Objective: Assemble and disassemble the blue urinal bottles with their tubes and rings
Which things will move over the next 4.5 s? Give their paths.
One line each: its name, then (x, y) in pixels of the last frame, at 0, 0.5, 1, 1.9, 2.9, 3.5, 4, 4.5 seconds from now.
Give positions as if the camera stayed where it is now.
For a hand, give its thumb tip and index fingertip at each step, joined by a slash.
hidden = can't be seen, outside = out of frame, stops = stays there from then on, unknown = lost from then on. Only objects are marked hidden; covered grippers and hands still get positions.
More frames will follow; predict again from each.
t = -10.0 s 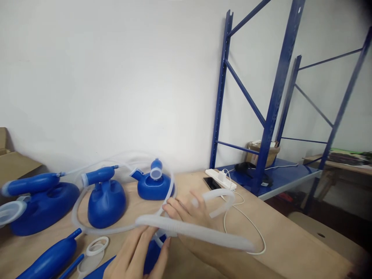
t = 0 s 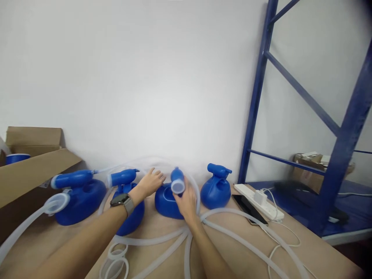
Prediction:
long translucent tube: (102, 208) (102, 207) (103, 207) (109, 232) (107, 232) (110, 236) (111, 236) (102, 221)
translucent cap with ring: (178, 187) (180, 188) (183, 189) stops
left hand: (164, 186)/(166, 180) (163, 178)/(161, 176) (146, 156)/(143, 157) (147, 179)/(147, 175) (150, 189)/(153, 179) (158, 179)/(154, 180) (147, 179)/(143, 182) (127, 253)/(127, 252)
right hand: (175, 190)/(184, 176) (176, 192)/(182, 178) (177, 193)/(183, 179) (179, 196)/(179, 189) (179, 196)/(182, 187) (179, 196)/(181, 188) (178, 195)/(181, 189) (178, 195)/(186, 179)

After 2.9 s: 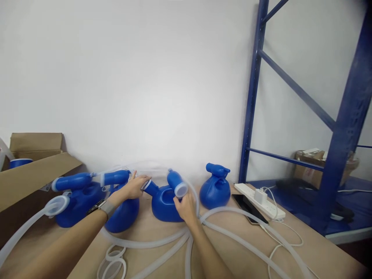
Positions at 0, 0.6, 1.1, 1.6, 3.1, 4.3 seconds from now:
blue urinal bottle: (167, 205) (166, 207) (168, 207) (167, 208) (162, 212) (168, 209)
long translucent tube: (106, 232) (108, 237) (107, 235) (98, 219) stops
translucent cap with ring: (181, 190) (183, 190) (184, 190) (182, 190) (167, 200) (143, 264)
left hand: (149, 190)/(151, 180) (156, 179)/(152, 181) (144, 179)/(140, 183) (125, 252)/(125, 252) (181, 186)/(181, 179) (181, 186)/(181, 178)
right hand: (177, 196)/(180, 187) (177, 196)/(179, 188) (176, 195)/(180, 189) (175, 194)/(183, 179) (162, 201)/(164, 198) (178, 184)/(177, 193)

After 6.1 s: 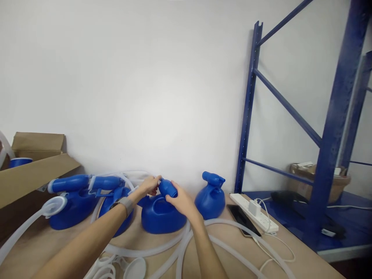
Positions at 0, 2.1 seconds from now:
right hand: (168, 196)/(171, 180) (169, 204)/(171, 182)

